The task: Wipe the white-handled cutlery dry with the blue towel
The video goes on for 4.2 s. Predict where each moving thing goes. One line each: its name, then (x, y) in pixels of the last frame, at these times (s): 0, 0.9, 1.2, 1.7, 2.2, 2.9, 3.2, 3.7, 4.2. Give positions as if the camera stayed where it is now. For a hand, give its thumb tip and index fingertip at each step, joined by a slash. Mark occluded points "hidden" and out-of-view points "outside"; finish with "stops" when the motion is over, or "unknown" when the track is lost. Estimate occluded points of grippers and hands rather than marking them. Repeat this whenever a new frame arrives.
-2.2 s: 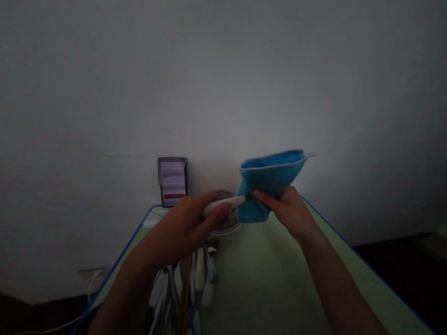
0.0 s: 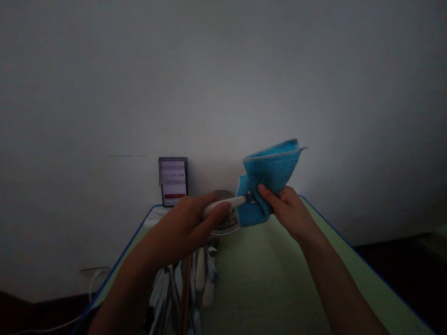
white-handled fork: (236, 201) (236, 202) (236, 202) (238, 202) (223, 191) (211, 177) (242, 191) (269, 257) (241, 252)
blue towel: (267, 179) (266, 179) (266, 179) (267, 171) (279, 172) (290, 164) (260, 170) (270, 227) (250, 226)
left hand: (230, 207)/(226, 221) (230, 208)/(223, 224) (230, 207)/(223, 222) (233, 213)/(227, 227) (217, 202)/(212, 219) (207, 186)/(197, 210) (240, 199)/(234, 219) (271, 268)/(271, 275) (236, 272)/(241, 256)
right hand: (259, 186)/(249, 193) (259, 187)/(255, 199) (259, 187)/(256, 200) (257, 183)/(258, 194) (281, 175)/(267, 187) (281, 173)/(280, 170) (273, 175)/(262, 177) (277, 223)/(270, 227) (258, 226)/(252, 221)

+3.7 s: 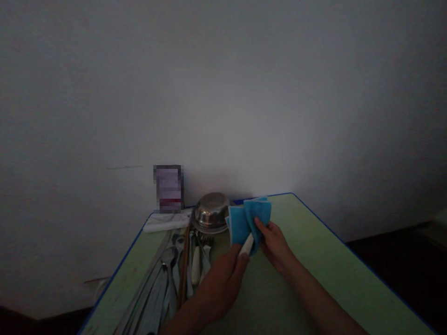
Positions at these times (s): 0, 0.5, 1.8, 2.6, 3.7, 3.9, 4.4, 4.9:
white-handled fork: (247, 246) (225, 244) (203, 210) (192, 212) (199, 213) (196, 211) (203, 202) (205, 208)
blue towel: (250, 221) (232, 221) (225, 195) (226, 177) (226, 229) (223, 227) (226, 195) (231, 224)
left hand: (247, 254)/(250, 261) (220, 261)/(225, 247) (193, 221)/(201, 220) (181, 206)/(188, 213) (188, 207)/(187, 207) (201, 210)/(195, 207) (205, 199)/(202, 215) (208, 212)/(200, 225)
right hand: (255, 217)/(251, 221) (239, 220)/(235, 217) (232, 190)/(228, 185) (237, 175)/(232, 165) (220, 215)/(209, 211) (216, 217)/(209, 214) (225, 179)/(224, 182) (224, 210)/(215, 209)

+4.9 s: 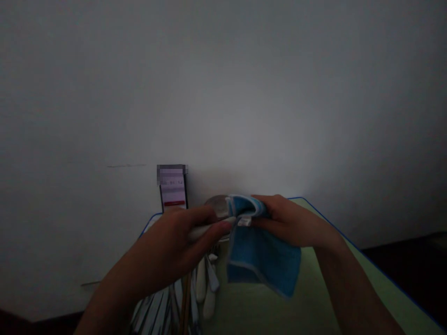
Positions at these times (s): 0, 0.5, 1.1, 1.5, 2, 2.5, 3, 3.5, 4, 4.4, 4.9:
white-handled fork: (226, 221) (232, 222) (229, 225) (230, 226) (224, 223) (230, 212) (228, 213) (231, 222) (226, 219) (226, 226) (216, 211)
blue towel: (260, 243) (257, 242) (260, 249) (259, 250) (251, 251) (261, 234) (257, 237) (261, 238) (258, 248) (261, 254) (253, 208)
left hand: (232, 226)/(220, 242) (231, 225)/(219, 245) (231, 233)/(225, 247) (228, 232)/(220, 250) (222, 231)/(212, 249) (208, 223)/(217, 211) (204, 221)/(215, 212) (207, 235)/(218, 225) (210, 228)/(209, 240) (228, 232)/(217, 252) (214, 216)/(206, 236)
right hand: (248, 222)/(237, 221) (250, 219)/(240, 222) (250, 221)/(249, 226) (251, 227)/(245, 226) (246, 223)/(244, 227) (260, 218)/(251, 219) (258, 217)/(254, 223) (250, 223)/(255, 224) (246, 215)/(252, 222) (244, 222)/(250, 227) (256, 193)/(250, 192)

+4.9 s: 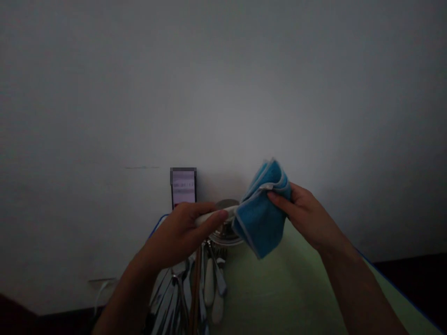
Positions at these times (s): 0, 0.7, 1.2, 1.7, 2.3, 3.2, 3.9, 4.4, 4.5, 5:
white-handled fork: (229, 212) (241, 226) (241, 233) (238, 225) (203, 211) (220, 211) (221, 212) (221, 210) (221, 210) (243, 210)
blue towel: (263, 210) (273, 245) (273, 251) (271, 249) (241, 207) (248, 219) (249, 220) (248, 219) (250, 219) (275, 230)
left hand: (228, 217)/(219, 236) (240, 228)/(230, 245) (248, 237)/(248, 244) (241, 225)/(228, 247) (210, 203)/(209, 211) (211, 195)/(210, 212) (213, 195)/(212, 212) (212, 195)/(211, 211) (211, 194)/(211, 211) (243, 215)/(235, 207)
right hand: (267, 197)/(261, 196) (260, 219)/(263, 224) (258, 228)/(257, 230) (256, 223)/(258, 228) (239, 190)/(239, 188) (240, 203)/(242, 206) (241, 201)/(245, 207) (240, 200)/(243, 205) (241, 200)/(244, 205) (263, 199)/(267, 211)

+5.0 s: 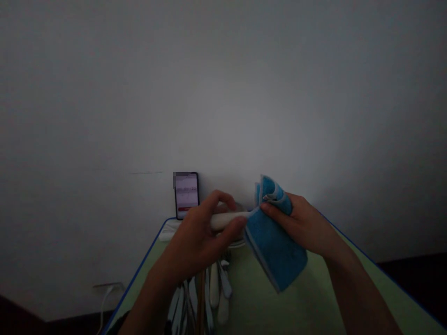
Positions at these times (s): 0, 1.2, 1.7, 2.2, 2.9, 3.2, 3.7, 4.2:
white-handled fork: (242, 217) (242, 221) (239, 222) (240, 221) (243, 222) (244, 226) (234, 223) (215, 210)
blue towel: (274, 234) (274, 240) (272, 240) (274, 240) (275, 240) (282, 254) (261, 241) (240, 225)
left hand: (243, 221)/(235, 213) (244, 232)/(240, 220) (242, 232)/(238, 221) (244, 232)/(240, 220) (245, 231)/(241, 221) (237, 236)/(236, 227) (228, 232)/(222, 229) (211, 213)/(202, 211)
right hand: (262, 204)/(266, 216) (262, 209)/(263, 215) (259, 209)/(261, 217) (260, 209)/(261, 215) (263, 210)/(265, 217) (267, 222)/(261, 225) (250, 220)/(250, 225) (232, 209)/(234, 212)

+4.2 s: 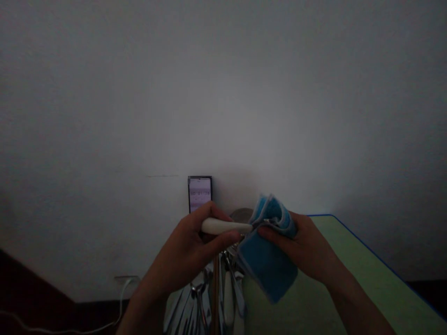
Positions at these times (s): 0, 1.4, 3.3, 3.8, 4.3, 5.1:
white-handled fork: (242, 228) (280, 231) (271, 222) (270, 220) (263, 229) (271, 247)
blue towel: (269, 248) (299, 213) hidden hidden (279, 209) (282, 206)
left hand: (238, 232)/(227, 228) (270, 248)/(262, 267) (270, 236)/(262, 249) (270, 233)/(261, 250) (266, 245)/(259, 263) (281, 274)/(264, 275)
right hand: (260, 228)/(261, 230) (298, 205)/(288, 200) unknown

